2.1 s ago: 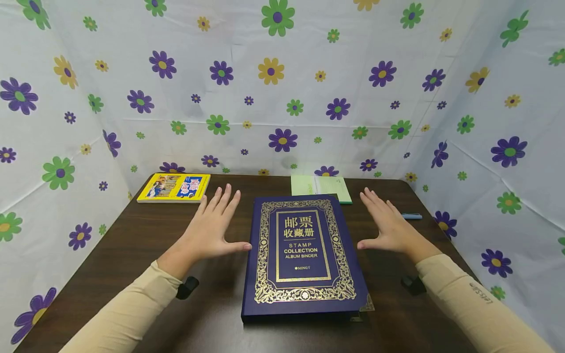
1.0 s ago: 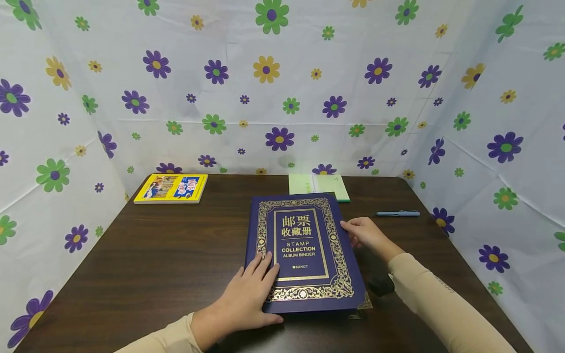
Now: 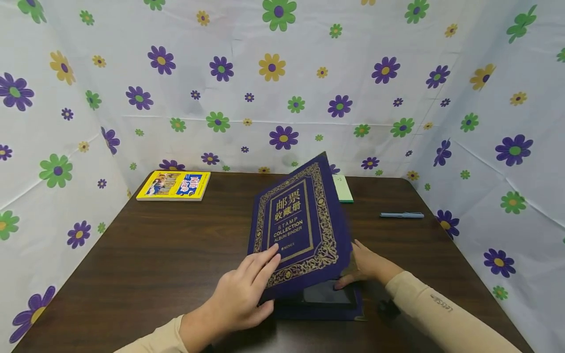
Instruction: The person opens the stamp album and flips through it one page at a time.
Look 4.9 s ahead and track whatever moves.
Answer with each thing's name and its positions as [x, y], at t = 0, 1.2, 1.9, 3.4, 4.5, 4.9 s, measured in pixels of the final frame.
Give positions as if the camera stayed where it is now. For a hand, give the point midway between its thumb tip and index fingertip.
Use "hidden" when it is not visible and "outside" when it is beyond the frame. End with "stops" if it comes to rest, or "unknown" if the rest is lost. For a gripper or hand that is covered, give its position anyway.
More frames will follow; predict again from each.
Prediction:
purple stamp album binder: [298, 240] [266, 260] stops
black page with blue and white stamps: [322, 293] [322, 293] [322, 293] [321, 237] [250, 236] [235, 246]
left hand: [275, 278] [168, 295] [197, 300] [192, 255] [231, 225] [200, 253]
right hand: [332, 264] [347, 257] [344, 230] [345, 211] [307, 203] [338, 221]

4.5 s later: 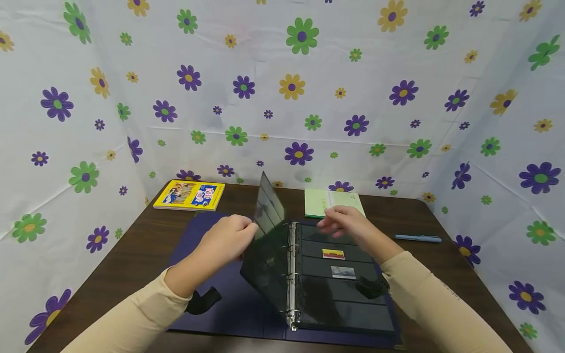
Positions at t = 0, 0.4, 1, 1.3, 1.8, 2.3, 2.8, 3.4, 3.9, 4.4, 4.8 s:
black page with blue and white stamps: [267, 250] [251, 258] [251, 270] [252, 273] [252, 273] [252, 273] [252, 273] [252, 273] [252, 273] [252, 273] hidden
black page with red-yellow and gray stamps: [343, 277] [343, 277] [343, 277] [348, 270] [349, 268] [349, 269] [360, 260] [323, 260] [300, 248] [266, 251] [254, 265]
left hand: [248, 237] [216, 263] [207, 286] [233, 286] unknown
right hand: [323, 219] [352, 239] [356, 249] [356, 249] [369, 238] [383, 274] [370, 236] [307, 212] [288, 207] [345, 233] [356, 245]

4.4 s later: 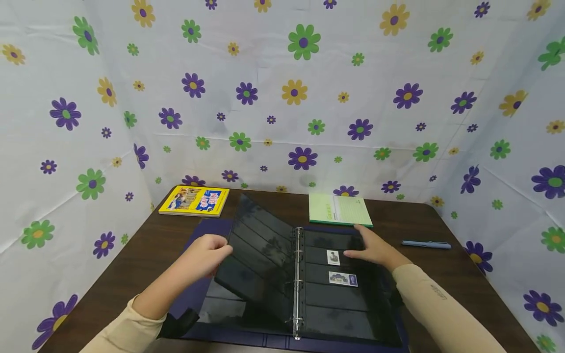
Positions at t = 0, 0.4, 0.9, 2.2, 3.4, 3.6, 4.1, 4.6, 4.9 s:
black page with red-yellow and gray stamps: [260, 259] [251, 271] [254, 277] [252, 282] [252, 282] [252, 282] [252, 282] hidden hidden
black page with gray and navy stamps: [346, 282] [346, 282] [346, 282] [347, 271] [296, 256] [292, 256] [266, 254] [250, 274] [254, 276]
left hand: [224, 257] [211, 288] [216, 292] [236, 305] [300, 251] [291, 252] [237, 255] [202, 287] [206, 292]
right hand: [350, 238] [361, 251] [360, 252] [384, 253] [295, 212] [291, 207] [349, 231] [357, 254] [357, 256]

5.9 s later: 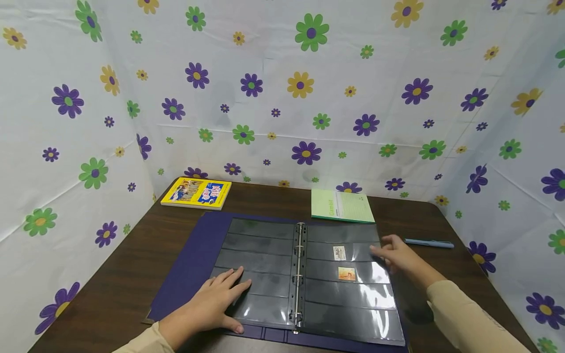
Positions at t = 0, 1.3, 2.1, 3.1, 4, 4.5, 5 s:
black page with white and orange stamps: [349, 277] [319, 250] [270, 248] [254, 275] stops
black page with portrait and gray stamps: hidden [350, 285] [350, 285] [350, 285] [348, 277] [345, 261] [312, 249]
right hand: [376, 247] [320, 203] [333, 231] [363, 254] [385, 274] [370, 234] [315, 208]

